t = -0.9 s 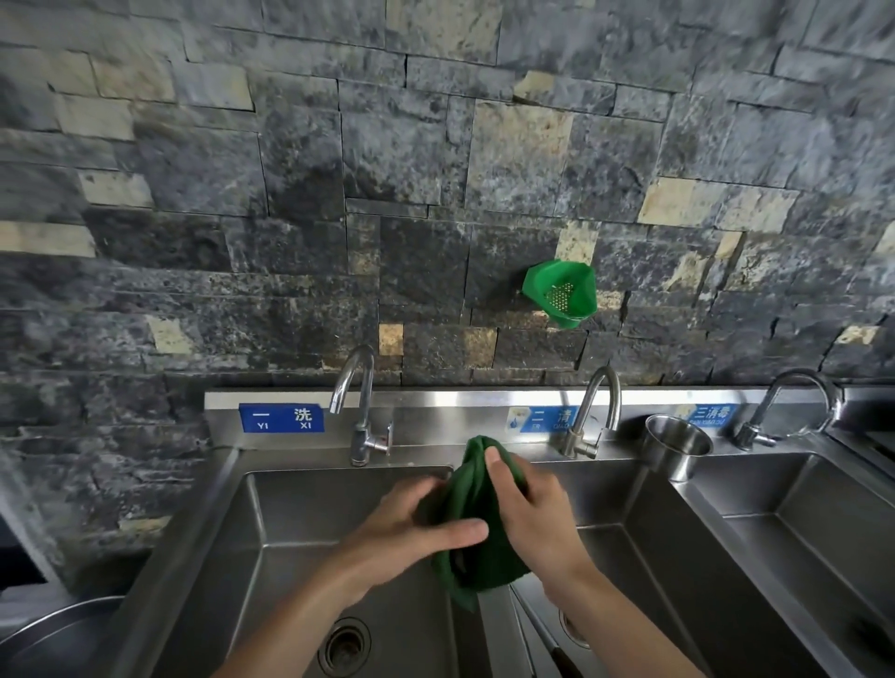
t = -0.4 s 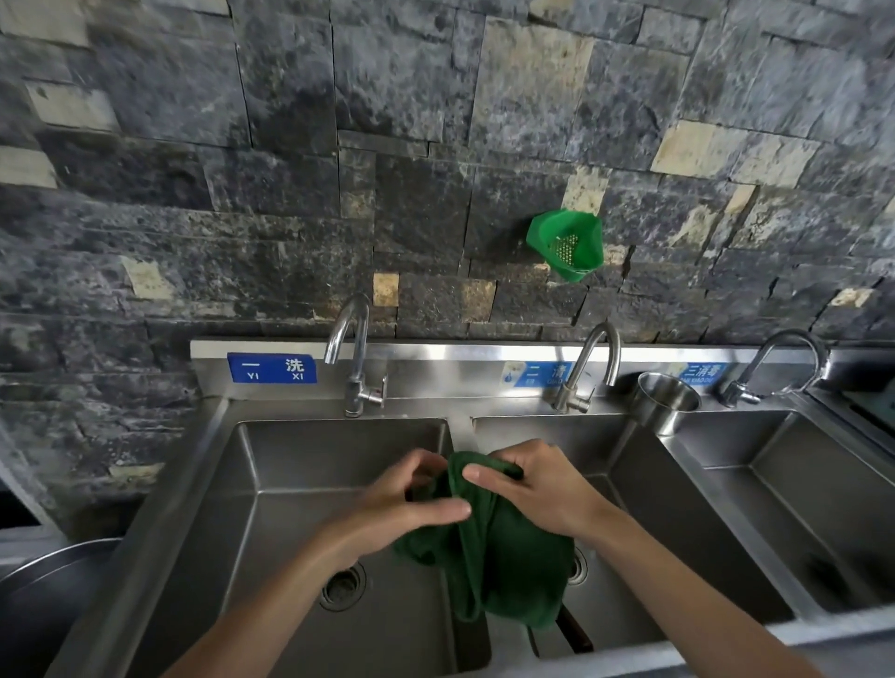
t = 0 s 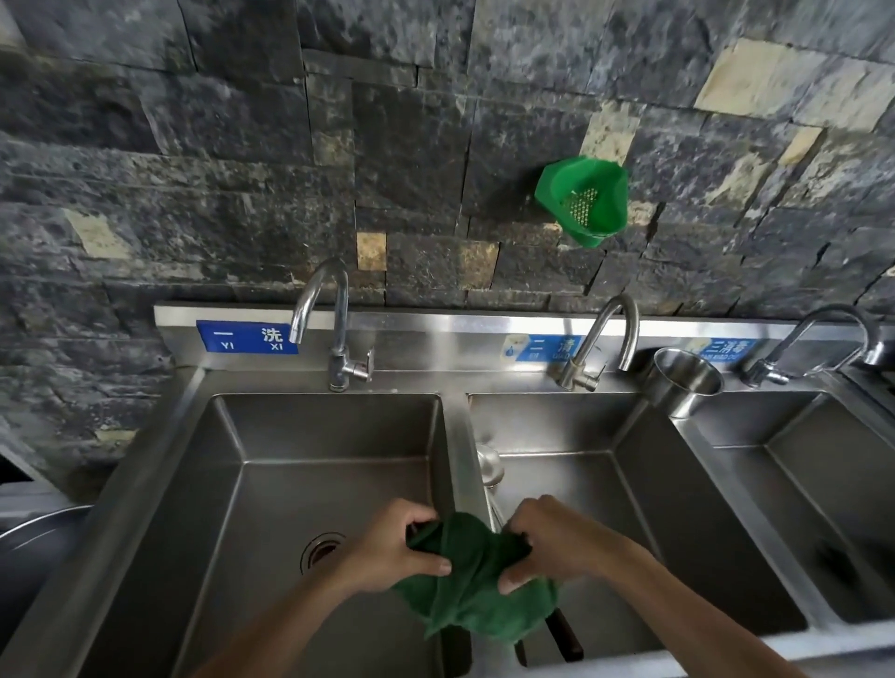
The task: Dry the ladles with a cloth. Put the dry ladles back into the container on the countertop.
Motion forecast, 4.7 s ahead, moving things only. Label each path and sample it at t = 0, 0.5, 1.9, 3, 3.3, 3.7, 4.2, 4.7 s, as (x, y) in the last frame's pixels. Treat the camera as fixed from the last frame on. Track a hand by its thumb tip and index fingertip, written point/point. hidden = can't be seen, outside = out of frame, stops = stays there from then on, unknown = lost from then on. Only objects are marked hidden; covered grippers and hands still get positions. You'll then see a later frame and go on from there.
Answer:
green cloth: (475, 576) (470, 439) (469, 496) (469, 496) (469, 496) (469, 496) (469, 496) hidden
pair of steel ladles with wooden handles: (499, 524) (499, 524) (509, 558) (590, 540) (621, 548) (732, 601) outside hidden
left hand: (453, 568)/(444, 555) (452, 444)/(451, 435) (554, 588)/(487, 572) (611, 601)/(607, 587) (629, 637)/(632, 619) outside outside unknown
right hand: (499, 593)/(523, 574) (515, 442)/(485, 424) (503, 540)/(502, 555) (575, 523)/(575, 531) (605, 531)/(605, 544) (705, 563)/(712, 587) outside unknown

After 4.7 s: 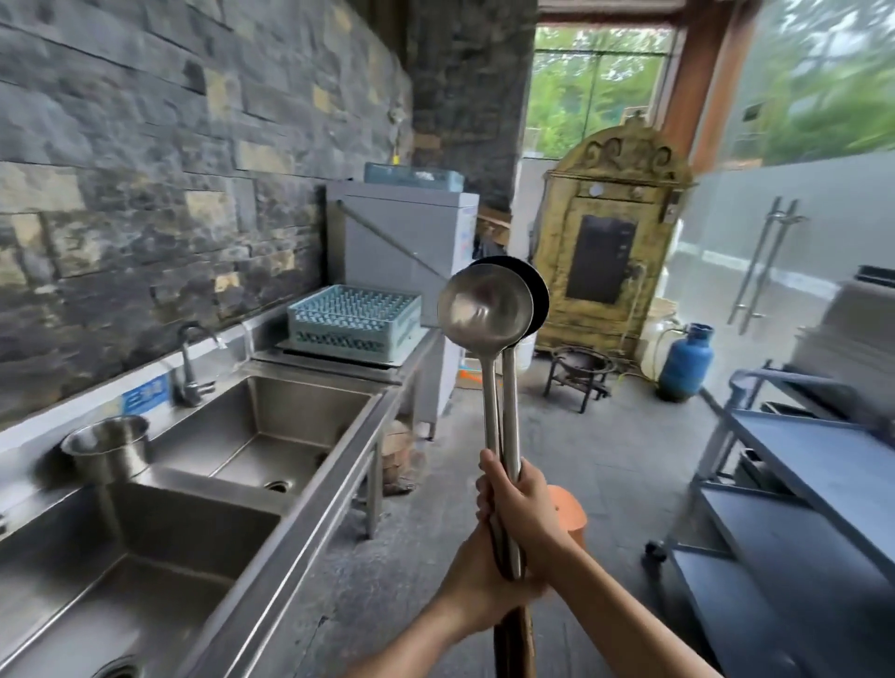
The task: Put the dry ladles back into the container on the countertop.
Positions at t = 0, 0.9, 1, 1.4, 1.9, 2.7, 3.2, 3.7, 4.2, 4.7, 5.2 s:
pair of steel ladles with wooden handles: (503, 475) outside outside outside outside hidden hidden hidden hidden hidden hidden
left hand: (546, 582)/(532, 525) outside outside outside outside unknown
right hand: (482, 454)/(489, 476) outside outside outside outside unknown

